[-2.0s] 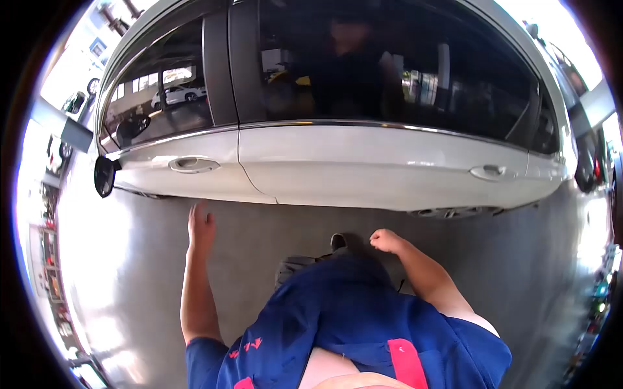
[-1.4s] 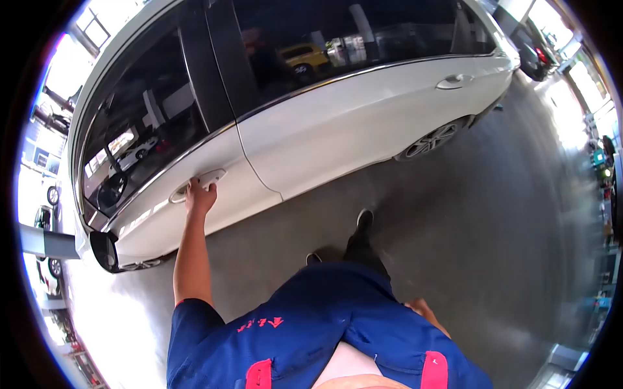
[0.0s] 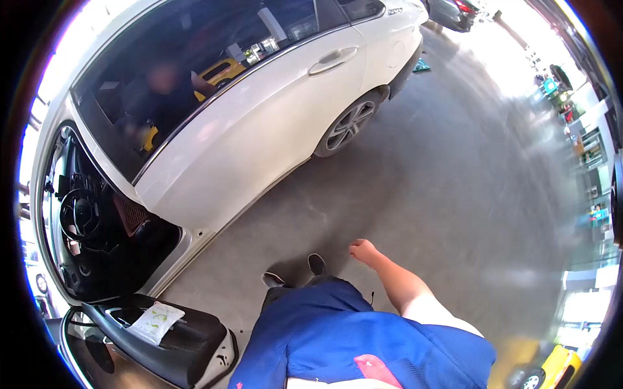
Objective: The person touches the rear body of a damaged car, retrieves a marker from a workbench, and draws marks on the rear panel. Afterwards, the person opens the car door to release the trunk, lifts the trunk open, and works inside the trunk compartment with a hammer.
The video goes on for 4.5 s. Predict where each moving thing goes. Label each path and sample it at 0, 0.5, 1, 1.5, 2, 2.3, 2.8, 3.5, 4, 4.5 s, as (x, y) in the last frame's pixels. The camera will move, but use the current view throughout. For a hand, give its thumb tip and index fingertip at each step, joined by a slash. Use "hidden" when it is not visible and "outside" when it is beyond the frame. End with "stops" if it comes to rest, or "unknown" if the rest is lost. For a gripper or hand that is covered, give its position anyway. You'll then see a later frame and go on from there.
white car front door: (148, 342) (144, 341) (343, 74) stops
left hand: (210, 371)/(201, 366) (242, 344)/(240, 342) (175, 266)/(179, 265) (238, 267)/(237, 270) (361, 86)/(370, 73) (402, 44)/(408, 38) (421, 44)/(425, 39) (421, 49)/(423, 43) (427, 49)/(421, 40) (406, 35)/(403, 36)
right hand: (351, 250)/(350, 250) (318, 256)/(321, 256) (327, 275)/(330, 275) (384, 256)/(382, 256) (423, 222)/(421, 221) (427, 205)/(425, 207) (458, 160)/(456, 162) (478, 111)/(477, 112) (478, 71)/(476, 72) (462, 61)/(461, 62)

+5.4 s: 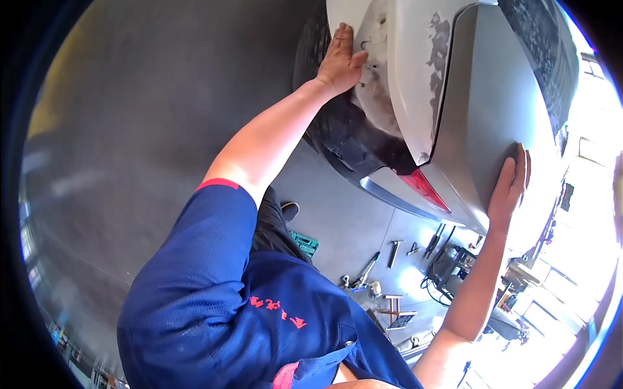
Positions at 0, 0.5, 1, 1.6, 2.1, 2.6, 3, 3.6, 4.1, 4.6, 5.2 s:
left hand: (363, 53)/(347, 27) (354, 55)/(346, 32) outside/(403, 7) (350, 75)/(349, 47) (384, 37)/(389, 34) (354, 52)/(350, 39) (303, 89)/(294, 82) (409, 228)/(403, 224) (468, 269)/(465, 267) (462, 303)/(460, 299) (458, 345)/(456, 343)
right hand: (512, 161)/(522, 147) (512, 160)/(522, 148) (510, 162)/(523, 147) (507, 164)/(522, 153) (510, 162)/(523, 148) (519, 209)/(528, 207) (330, 313)/(330, 309) (352, 316)/(348, 313) (382, 324)/(379, 322) (426, 347)/(425, 346) (410, 348)/(409, 346)

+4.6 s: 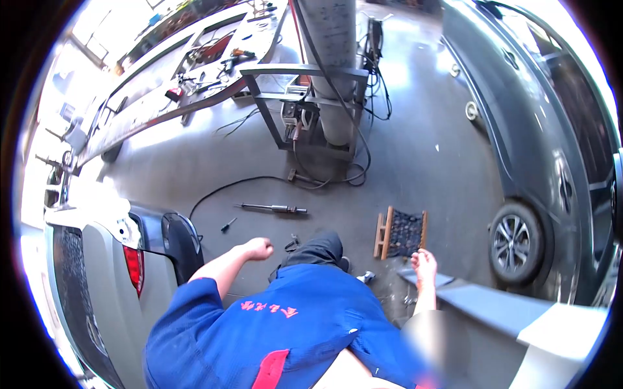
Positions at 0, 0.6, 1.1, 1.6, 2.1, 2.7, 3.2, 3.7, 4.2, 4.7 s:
left hand: (271, 252)/(271, 250) (433, 107)/(433, 106) (401, 72)/(396, 76) (401, 39)/(398, 43) (397, 11)/(396, 14) outside outside outside outside outside
right hand: (419, 256)/(417, 254) (448, 233)/(444, 235) (477, 115)/(475, 118) (462, 59)/(461, 62) (446, 34)/(446, 35) outside/(421, 1) outside outside outside outside

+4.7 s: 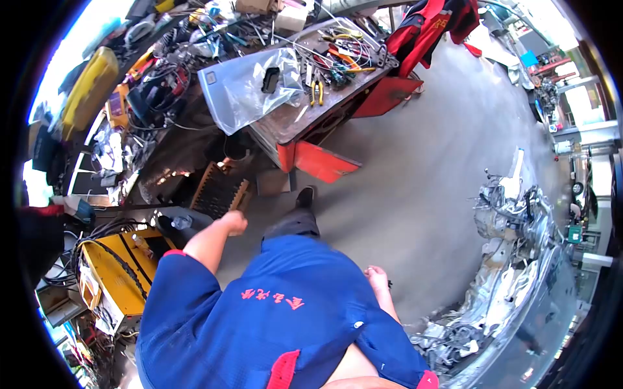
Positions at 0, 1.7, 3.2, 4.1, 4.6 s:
left hand: (245, 223)/(241, 225) (373, 107)/(372, 110) (500, 79)/(497, 79) (489, 42)/(487, 43) (468, 29)/(466, 30)
right hand: (369, 269)/(367, 267) (454, 204)/(455, 207) (494, 145)/(494, 145) (513, 81)/(511, 82) (510, 56)/(508, 57)

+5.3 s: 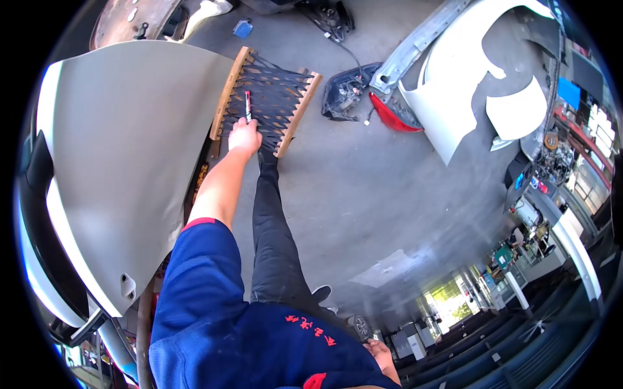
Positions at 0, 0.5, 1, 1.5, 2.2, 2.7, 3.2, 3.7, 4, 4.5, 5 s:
red and black marker: (248, 106) (256, 170) outside outside (292, 386) outside (209, 381) (190, 376) (181, 370) (162, 363) (156, 359)
red marker cap: hidden hidden (302, 349) (294, 357) (290, 361) (291, 383) (222, 364) hidden hidden hidden hidden
left hand: (256, 134)/(254, 125) (252, 205)/(244, 184) outside outside/(330, 386) (293, 383)/(297, 381) outside/(289, 388) (225, 379)/(226, 378) (223, 357)/(226, 356) (206, 360)/(209, 360) (181, 365)/(183, 363) (178, 363)/(180, 362)
right hand: (372, 343)/(368, 342) (399, 278)/(395, 273) outside outside outside outside (213, 382)/(210, 382) (192, 378)/(190, 377) (183, 372)/(181, 371) (163, 365)/(162, 365) (159, 361)/(158, 360)

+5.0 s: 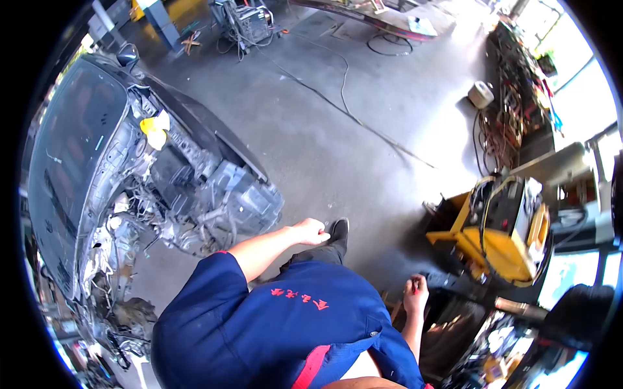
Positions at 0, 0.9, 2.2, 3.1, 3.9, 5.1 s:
red and black marker: (416, 285) (375, 71) (208, 22) (171, 30) (164, 37) (153, 35)
left hand: (326, 237)/(317, 235) (269, 144)/(269, 154) (187, 76)/(187, 81) (148, 59)/(148, 62) (131, 52)/(131, 55) (128, 50)/(127, 51)
right hand: (409, 283)/(412, 279) (371, 73)/(370, 73) (206, 26)/(205, 26) (170, 32)/(171, 31) (162, 38)/(162, 38) (151, 36)/(152, 37)

